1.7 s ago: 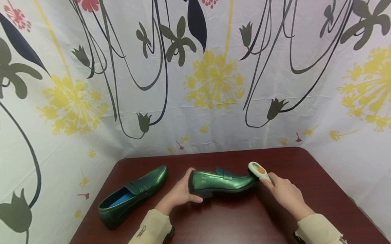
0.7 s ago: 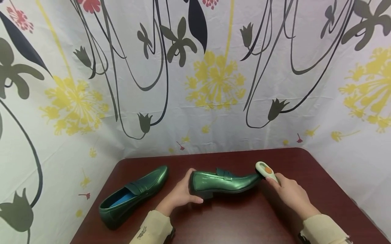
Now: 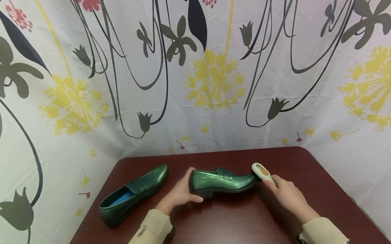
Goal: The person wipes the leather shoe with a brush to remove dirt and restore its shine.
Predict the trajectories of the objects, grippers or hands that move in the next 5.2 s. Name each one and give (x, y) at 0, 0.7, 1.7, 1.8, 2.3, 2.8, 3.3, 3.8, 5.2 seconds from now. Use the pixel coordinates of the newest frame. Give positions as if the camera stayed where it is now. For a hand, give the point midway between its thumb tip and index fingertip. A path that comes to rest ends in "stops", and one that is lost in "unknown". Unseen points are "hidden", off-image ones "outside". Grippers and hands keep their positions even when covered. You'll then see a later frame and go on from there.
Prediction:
pale green shoe brush with orange dot: (264, 174) (251, 179) (241, 181) (241, 181) (233, 181) (226, 181) (217, 181) (211, 180) (206, 188)
right hand: (268, 180) (256, 187) (247, 190) (246, 190) (238, 188) (231, 189) (223, 189) (217, 187) (214, 195)

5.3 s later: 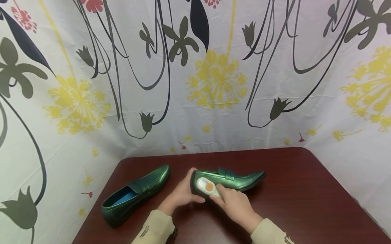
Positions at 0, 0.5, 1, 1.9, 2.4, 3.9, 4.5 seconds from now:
pale green shoe brush with orange dot: (209, 188) (217, 187) (225, 187) (248, 181) (253, 181) (267, 181) (271, 186)
right hand: (217, 195) (225, 197) (234, 195) (253, 189) (258, 188) (273, 188) (276, 192)

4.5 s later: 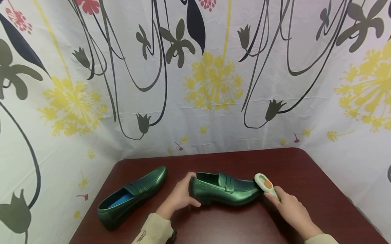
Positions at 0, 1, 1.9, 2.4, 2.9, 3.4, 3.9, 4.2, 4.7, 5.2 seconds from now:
pale green shoe brush with orange dot: (267, 186) (267, 182) (239, 178) (228, 177) (231, 180) (233, 180) stops
right hand: (271, 193) (271, 189) (244, 183) (235, 184) (238, 188) (239, 188) stops

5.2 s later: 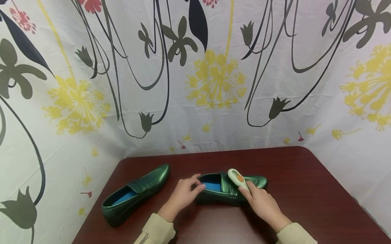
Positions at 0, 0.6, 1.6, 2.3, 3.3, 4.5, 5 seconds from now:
pale green shoe brush with orange dot: (239, 180) (241, 180) (251, 182) (256, 180) (269, 178) stops
left hand: (207, 188) (207, 188) (207, 188) (207, 188) (207, 188) (204, 179) (202, 181)
right hand: (244, 187) (246, 189) (259, 193) (266, 191) (279, 189) (277, 189) (276, 192)

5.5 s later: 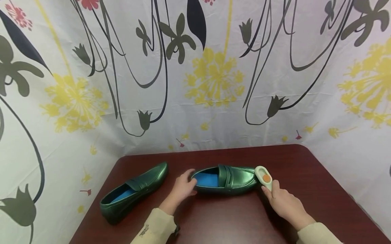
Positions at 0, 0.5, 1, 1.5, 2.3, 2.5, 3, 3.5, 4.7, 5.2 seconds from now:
pale green shoe brush with orange dot: (265, 178) (265, 177) (265, 175) (262, 172) (259, 172) (256, 172) (244, 172) (236, 175) (216, 181) (206, 185)
left hand: (198, 175) (198, 174) (200, 174) (202, 177) (201, 184) stops
right hand: (271, 188) (271, 187) (270, 184) (268, 181) (265, 182) (262, 181) (251, 179) (243, 184) (225, 189) (214, 195)

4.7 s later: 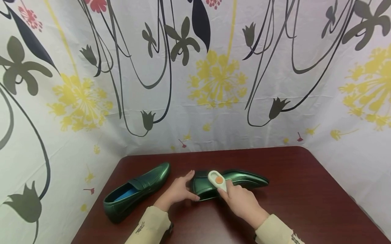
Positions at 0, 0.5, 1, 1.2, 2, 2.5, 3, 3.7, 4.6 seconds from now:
pale green shoe brush with orange dot: (219, 181) (208, 185) (201, 186) (199, 184) (204, 180) (217, 175) (234, 172) (256, 176) (273, 180)
right hand: (227, 190) (216, 195) (210, 194) (208, 193) (214, 189) (227, 184) (244, 183) (265, 188) (281, 192)

